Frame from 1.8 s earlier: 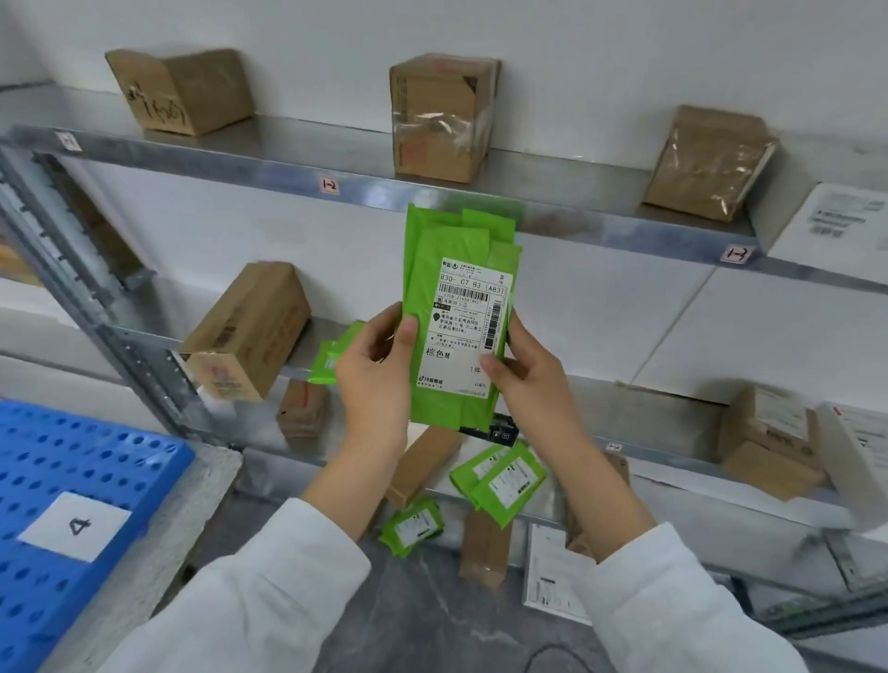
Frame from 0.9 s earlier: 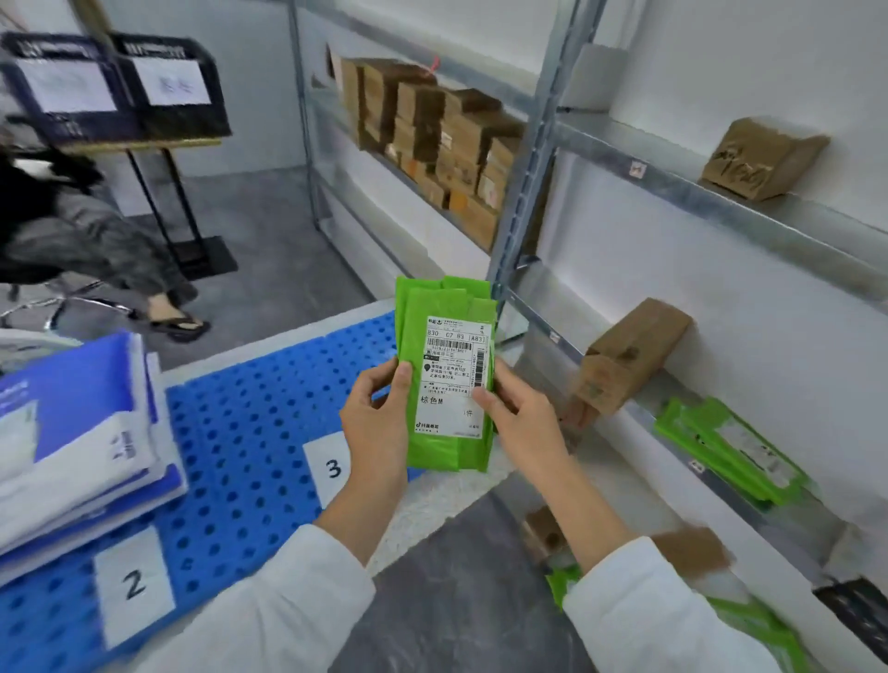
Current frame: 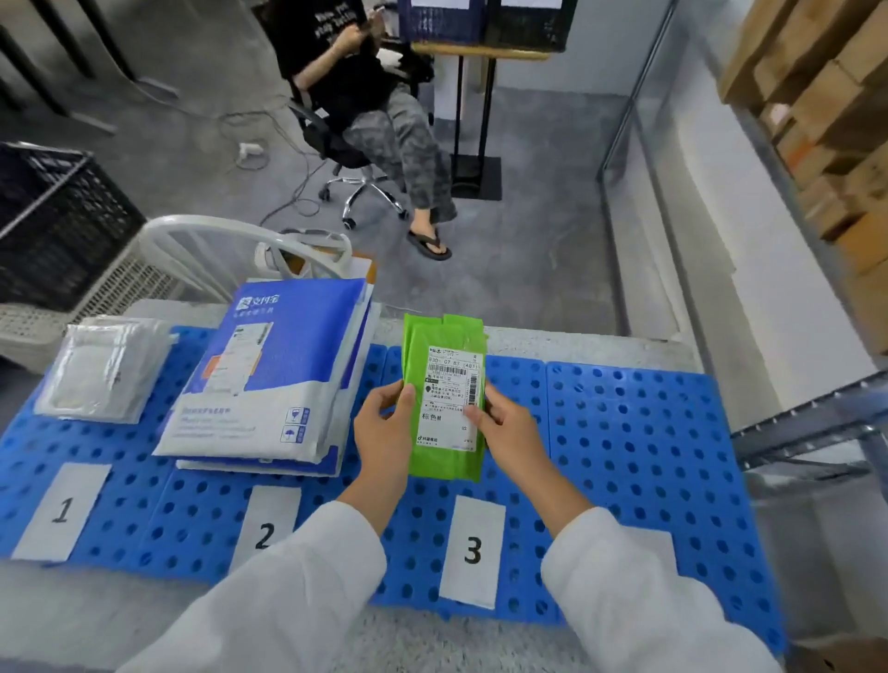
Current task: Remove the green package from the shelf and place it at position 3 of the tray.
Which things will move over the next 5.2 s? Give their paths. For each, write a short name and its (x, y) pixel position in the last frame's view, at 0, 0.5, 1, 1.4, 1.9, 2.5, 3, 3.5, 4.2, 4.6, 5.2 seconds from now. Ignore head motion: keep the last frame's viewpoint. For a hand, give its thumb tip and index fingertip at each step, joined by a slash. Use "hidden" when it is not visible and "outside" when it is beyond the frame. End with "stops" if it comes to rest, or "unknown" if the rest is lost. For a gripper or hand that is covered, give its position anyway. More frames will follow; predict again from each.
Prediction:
left hand: (408, 385)/(407, 382) (409, 393)/(408, 392) (410, 391)/(408, 380) (409, 392)/(406, 377) (473, 394)/(472, 362) outside unknown
right hand: (466, 405)/(471, 374) (454, 416)/(463, 394) (451, 402)/(463, 387) (446, 401)/(457, 383) (501, 426)/(523, 408) outside unknown

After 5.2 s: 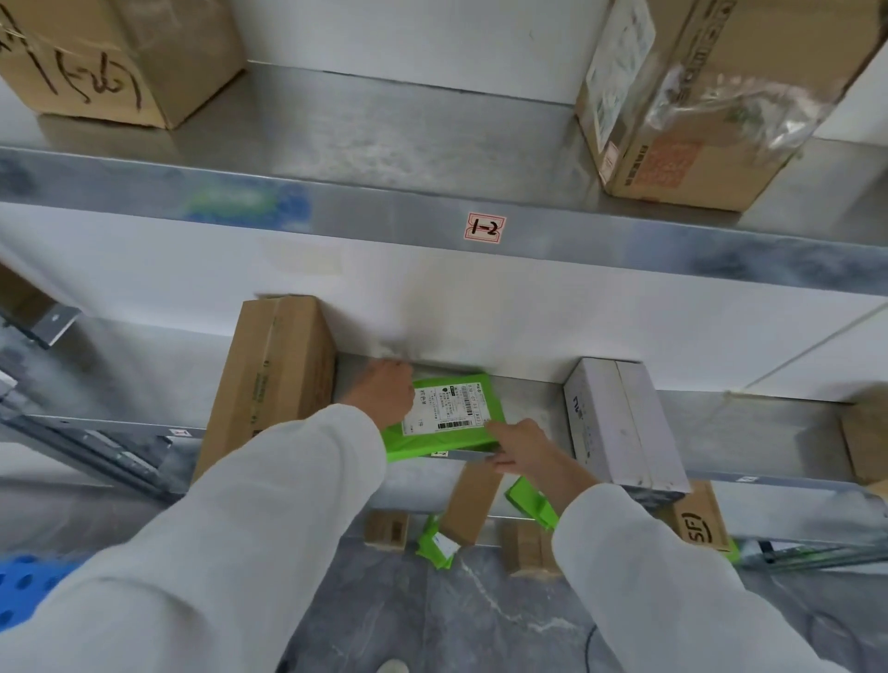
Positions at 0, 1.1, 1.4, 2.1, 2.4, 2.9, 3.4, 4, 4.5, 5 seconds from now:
green package bundle with white label: (441, 413) (483, 460) (477, 559) outside outside outside outside outside outside outside
left hand: (406, 378)/(404, 380) (452, 451)/(446, 469) (426, 589)/(438, 582) outside unknown
right hand: (484, 427)/(495, 438) (507, 475)/(507, 441) (525, 566)/(506, 514) outside outside outside outside outside outside outside

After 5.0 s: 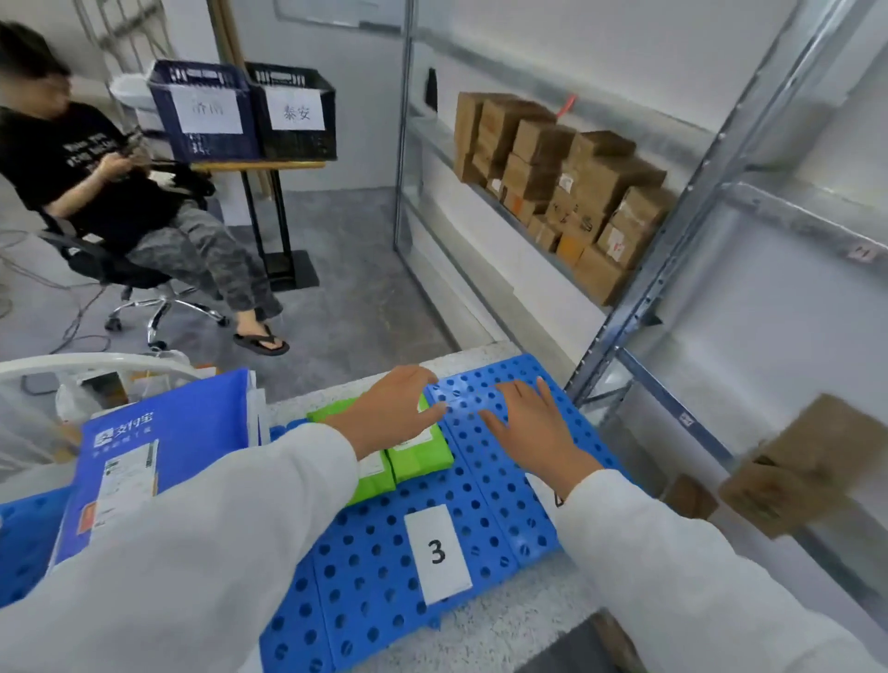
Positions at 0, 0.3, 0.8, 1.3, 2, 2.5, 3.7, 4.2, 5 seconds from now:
left hand: (447, 401)/(438, 377) (607, 449)/(590, 400) outside unknown
right hand: (482, 404)/(496, 380) (654, 468)/(671, 432) outside unknown

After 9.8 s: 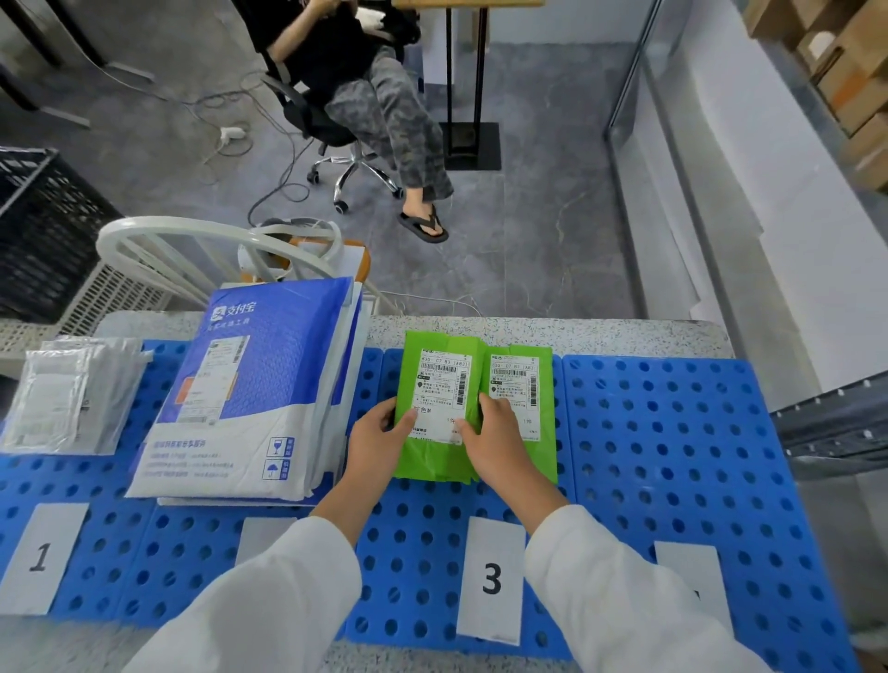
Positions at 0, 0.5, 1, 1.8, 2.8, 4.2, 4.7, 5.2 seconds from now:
green package bundle with white label: (440, 405) (432, 422) stops
left hand: (415, 410)/(415, 399) (427, 384)/(422, 355) (470, 507)/(490, 405) unknown
right hand: (458, 416)/(474, 397) (490, 414)/(500, 386) (593, 544)/(648, 476) unknown

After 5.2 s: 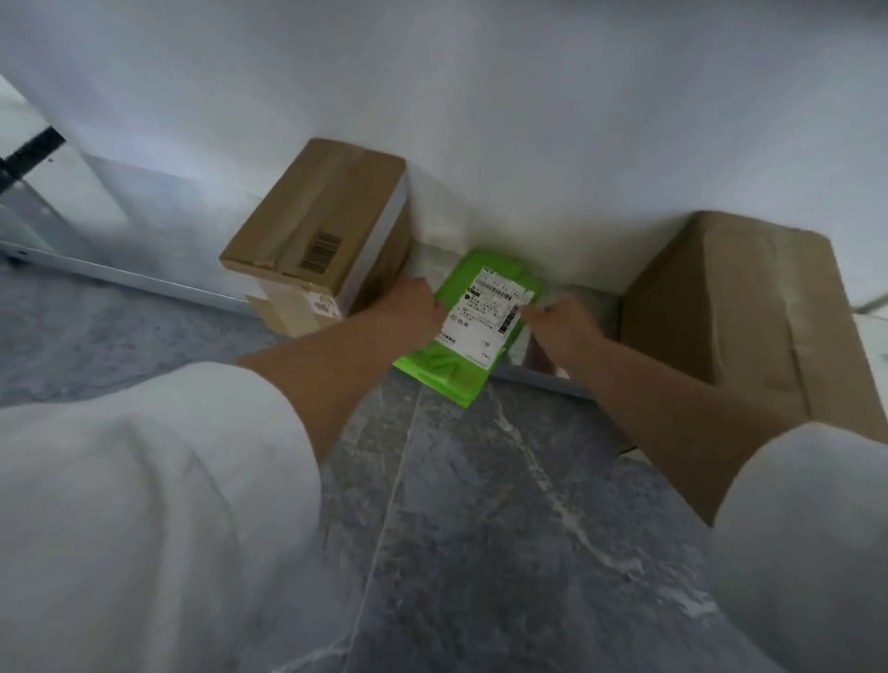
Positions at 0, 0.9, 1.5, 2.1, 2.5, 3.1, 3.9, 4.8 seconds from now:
green package bundle with white label: (472, 326) (464, 355) (434, 346) hidden hidden hidden hidden hidden
left hand: (440, 305)/(423, 312) (423, 326)/(424, 363) (317, 308)/(338, 341) unknown
right hand: (519, 306)/(522, 333) (489, 365)/(498, 359) (463, 403)/(510, 382) unknown

